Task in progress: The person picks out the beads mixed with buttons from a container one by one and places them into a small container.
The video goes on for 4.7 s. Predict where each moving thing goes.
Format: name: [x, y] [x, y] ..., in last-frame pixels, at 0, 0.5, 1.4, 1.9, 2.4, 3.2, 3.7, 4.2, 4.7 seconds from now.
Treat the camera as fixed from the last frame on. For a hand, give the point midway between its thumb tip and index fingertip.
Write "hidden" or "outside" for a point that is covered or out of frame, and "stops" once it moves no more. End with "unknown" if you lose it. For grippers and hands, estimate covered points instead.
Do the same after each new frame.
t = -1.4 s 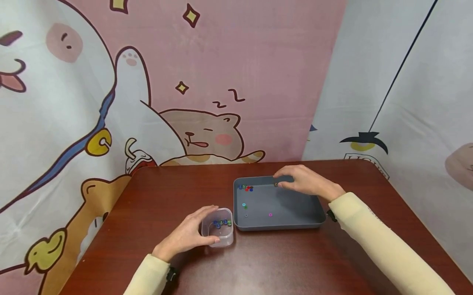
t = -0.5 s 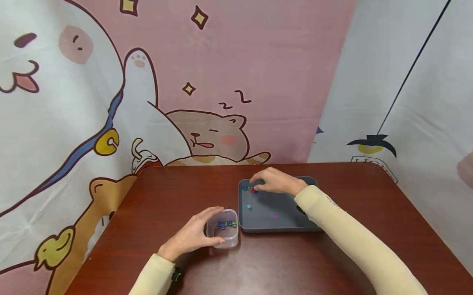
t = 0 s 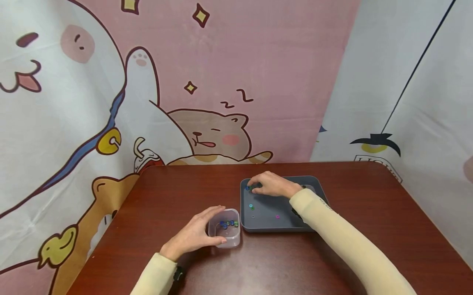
green glass bead: [250, 188] hidden hidden [249, 190] [250, 183] [239, 202] [233, 217] [230, 229] [229, 232]
right hand: [255, 190] [254, 191] [256, 195] [254, 192] [254, 186] [244, 205] [237, 220] [235, 232] [235, 235]

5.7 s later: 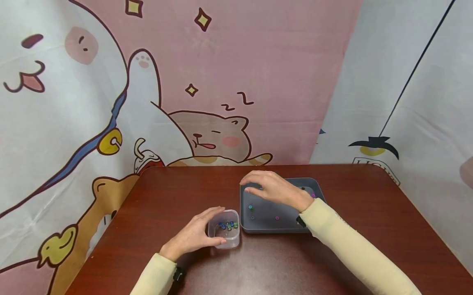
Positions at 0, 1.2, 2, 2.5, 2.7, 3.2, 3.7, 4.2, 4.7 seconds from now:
blue glass bead: hidden hidden hidden [247, 197] [247, 196] [245, 191] [246, 194] [243, 204] [233, 220]
right hand: [248, 190] [251, 191] [251, 195] [251, 198] [252, 197] [251, 192] [251, 196] [248, 207] [239, 222]

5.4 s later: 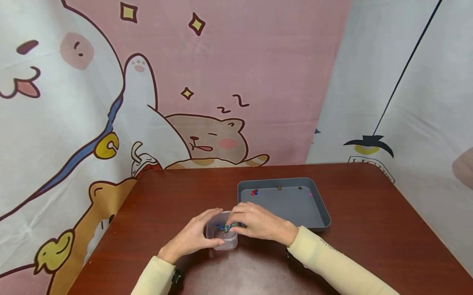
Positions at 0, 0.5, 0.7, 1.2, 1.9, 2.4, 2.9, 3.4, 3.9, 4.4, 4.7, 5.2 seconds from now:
olive-brown glass bead: [280, 188] [280, 188] [280, 188] [280, 188] [280, 188] [280, 188] [280, 188] [280, 190] [279, 192] [278, 192] [277, 187] [275, 175]
right hand: [234, 230] [235, 226] [241, 214] [272, 188] [287, 187] [287, 184] [282, 185] [284, 189] [283, 193] [283, 192] [281, 188] [278, 177]

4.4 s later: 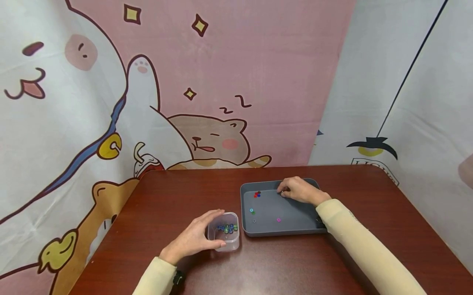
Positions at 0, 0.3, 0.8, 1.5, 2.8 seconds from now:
olive-brown glass bead: [280, 193] [279, 188] [277, 176] [270, 180] [232, 226]
right hand: [285, 194] [283, 189] [281, 178] [273, 183] [237, 227]

